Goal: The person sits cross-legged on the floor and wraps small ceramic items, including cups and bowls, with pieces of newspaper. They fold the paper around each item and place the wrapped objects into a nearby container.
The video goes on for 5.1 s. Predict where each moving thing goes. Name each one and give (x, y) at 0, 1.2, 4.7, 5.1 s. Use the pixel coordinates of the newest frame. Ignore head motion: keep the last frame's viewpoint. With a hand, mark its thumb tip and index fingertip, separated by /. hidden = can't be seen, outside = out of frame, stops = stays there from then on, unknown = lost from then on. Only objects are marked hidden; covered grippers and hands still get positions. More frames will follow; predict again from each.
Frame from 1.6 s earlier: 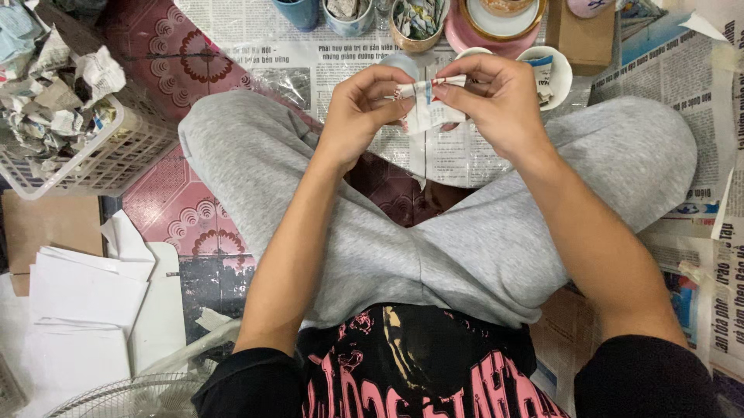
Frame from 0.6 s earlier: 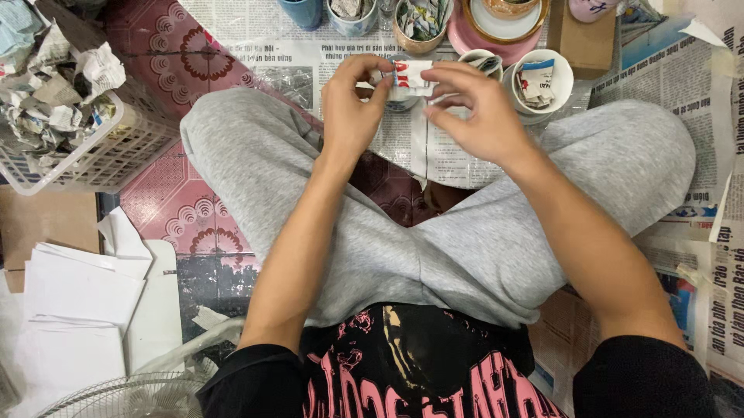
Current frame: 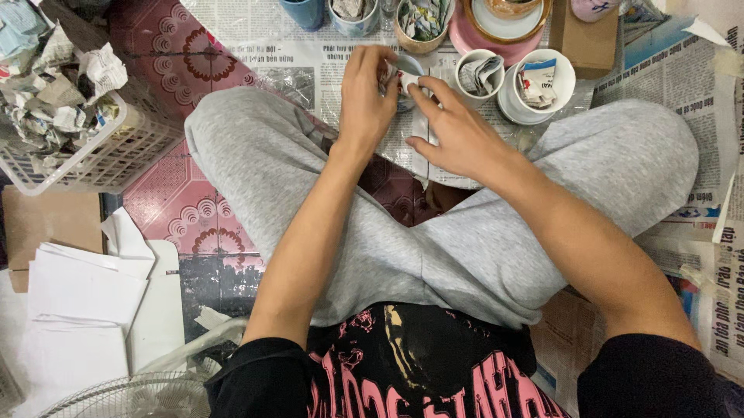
small newspaper scrap with red print: (402, 81) (381, 38) stops
small pale blue ceramic cup: (402, 81) (375, 34) (378, 40) (378, 40)
white gold-rimmed teacup: hidden hidden outside (353, 71)
newspaper sheet with blue patch: hidden hidden (206, 3) (351, 74)
left hand: (394, 78)/(392, 56) (376, 45)/(367, 25) outside (322, 24)/(376, 56)
right hand: (409, 144)/(412, 88) (384, 84)/(381, 53) (265, 68)/(270, 23) (359, 80)/(356, 5)

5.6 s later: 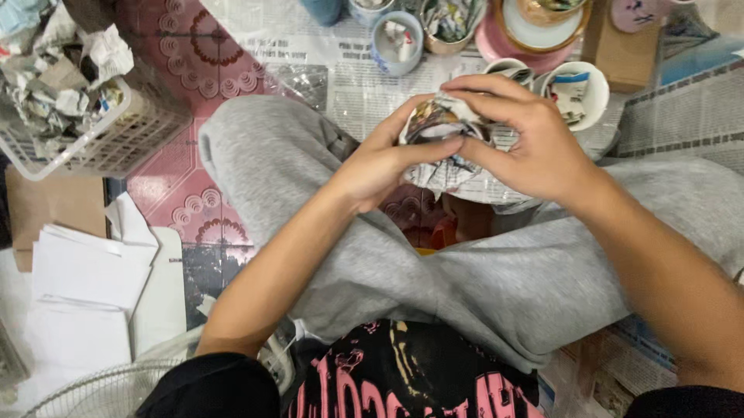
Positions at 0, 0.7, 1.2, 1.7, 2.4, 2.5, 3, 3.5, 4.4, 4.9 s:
white gold-rimmed teacup: (445, 139) (447, 98) (448, 91) (423, 97) (408, 94) (403, 91) (415, 91) (439, 116) (442, 138) (431, 113)
newspaper sheet with blue patch: (445, 144) (450, 98) (449, 90) (430, 98) (418, 101) (416, 101) (424, 119) (438, 148) (434, 157) (441, 136)
left hand: (448, 147)/(449, 105) (400, 47)/(468, 58) (425, 53)/(455, 56) (396, 49)/(432, 50) (377, 55)/(412, 57) (372, 57)/(407, 57) (386, 54)/(423, 64) (429, 72)/(454, 87) (436, 103)/(459, 120) (410, 71)/(443, 86)
right hand: (461, 146)/(448, 96) (469, 119)/(482, 107) (451, 134)/(456, 114) (471, 141)/(472, 138) (451, 150)/(447, 142) (459, 153)/(448, 149) (435, 162)/(450, 136) (459, 120)/(467, 106) (437, 129)/(425, 101) (469, 147)/(455, 108)

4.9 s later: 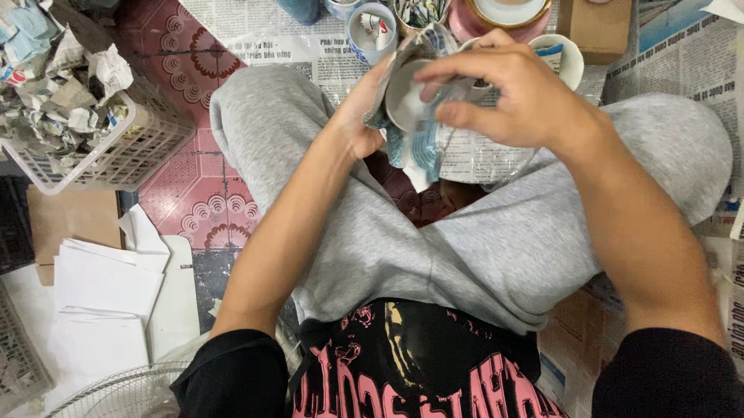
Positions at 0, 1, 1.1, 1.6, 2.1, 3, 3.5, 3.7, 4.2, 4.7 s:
white gold-rimmed teacup: (413, 95) (420, 92) (424, 98) (440, 93) (419, 105) (412, 108) stops
newspaper sheet with blue patch: (421, 114) (425, 126) (425, 130) (330, 34) (289, 30) (348, 38) (374, 36) (379, 23) (411, 20) (409, 51)
left hand: (387, 54)/(423, 68) (401, 43)/(424, 56) (406, 52)/(425, 53) (282, 6)/outside (262, 18)/(245, 0) (324, 27)/(296, 4) (359, 41)/(337, 9) (363, 49)/(331, 7) (388, 52)/(371, 20) (365, 33)/(378, 52)
right hand: (441, 117)/(426, 80) (441, 95)/(461, 90) (444, 91)/(463, 93) (463, 79)/(478, 97) (436, 98)/(452, 126) (408, 85)/outside (396, 101)/(402, 68) (417, 56)/(419, 63) outside/(461, 16) (455, 17)/(456, 9)

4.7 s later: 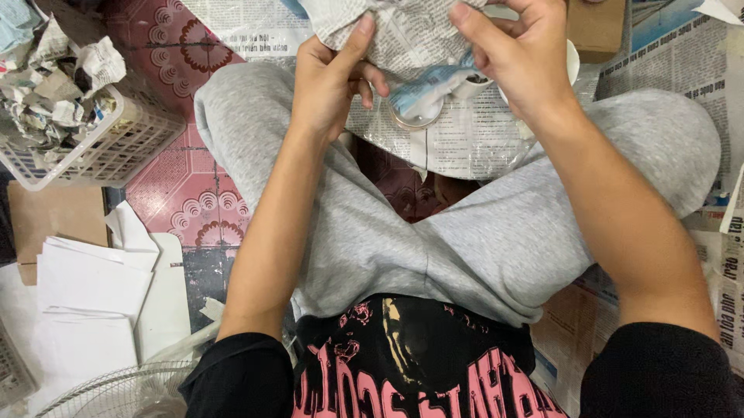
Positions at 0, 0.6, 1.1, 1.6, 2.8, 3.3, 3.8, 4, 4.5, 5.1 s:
newspaper sheet with blue patch: (409, 44) (402, 53) (409, 76) (421, 73) (430, 86) (442, 84) (443, 137) (442, 126) (428, 112) (421, 78)
left hand: (365, 25)/(377, 45) (363, 32)/(365, 29) (358, 26)/(332, 67) (371, 51)/outside (388, 76)/(394, 53) (381, 93)/(395, 86) (396, 169)/(435, 147) (420, 143)/(448, 132) (400, 94)/(433, 82) (412, 76)/(423, 25)
right hand: (457, 10)/(458, 1) (447, 38)/(456, 23) (440, 54)/(456, 44) (459, 42)/(464, 6) (444, 66)/(452, 30) (470, 70)/(474, 54) (465, 111)/(455, 106) (465, 81)/(455, 52) (416, 141)/(415, 48) (413, 91)/(420, 48)

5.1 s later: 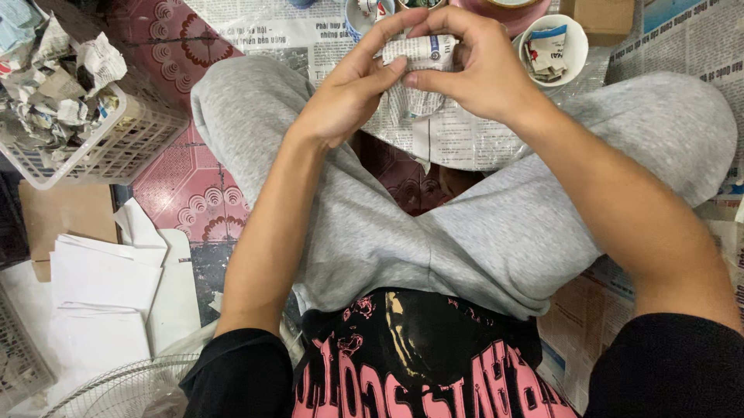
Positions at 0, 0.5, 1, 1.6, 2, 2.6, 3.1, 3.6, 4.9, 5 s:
newspaper sheet with blue patch: (416, 67) (414, 67) (422, 81) (425, 64) (420, 77) (389, 37) (404, 35) (408, 48) (411, 75) (412, 70)
left hand: (406, 66)/(417, 12) (402, 76)/(396, 27) (406, 62)/(401, 54) (409, 100)/(400, 89) (403, 76)/(405, 67) (372, 38)/(370, 20) (397, 66)/(384, 10) (392, 59)/(390, 46) (388, 78)/(394, 65) (386, 75)/(394, 64)
right hand: (408, 82)/(415, 37) (412, 78)/(414, 17) (422, 91)/(412, 19) (429, 51)/(431, 25) (423, 71)/(424, 17) (415, 58)/(426, 18) (419, 67)/(419, 0) (424, 57)/(427, 34) (433, 88)/(430, 64) (432, 77)/(428, 57)

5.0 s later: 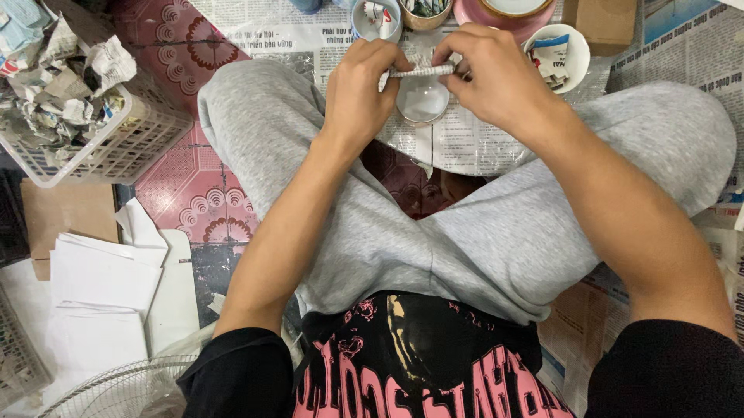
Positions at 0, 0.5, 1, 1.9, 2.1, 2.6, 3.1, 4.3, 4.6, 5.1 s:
white gold-rimmed teacup: (422, 99) (422, 99) (422, 95) (419, 83) (418, 72) (418, 62) (420, 52) (386, 54) stops
newspaper sheet with blue patch: (420, 72) (423, 89) (422, 99) (420, 82) (419, 71) (417, 62) (421, 51) (385, 55) stops
left hand: (393, 77)/(401, 66) (394, 91)/(419, 76) (401, 111)/(420, 101) (406, 117)/(420, 93) (400, 104)/(415, 89) (394, 99)/(404, 86) (403, 91)/(412, 69) unknown
right hand: (439, 79)/(435, 59) (445, 83)/(430, 78) (446, 106)/(437, 99) (436, 115)/(439, 103) (428, 110)/(433, 96) (429, 100)/(436, 89) (425, 93)/(432, 79) (227, 31)/outside (209, 11)/outside outside

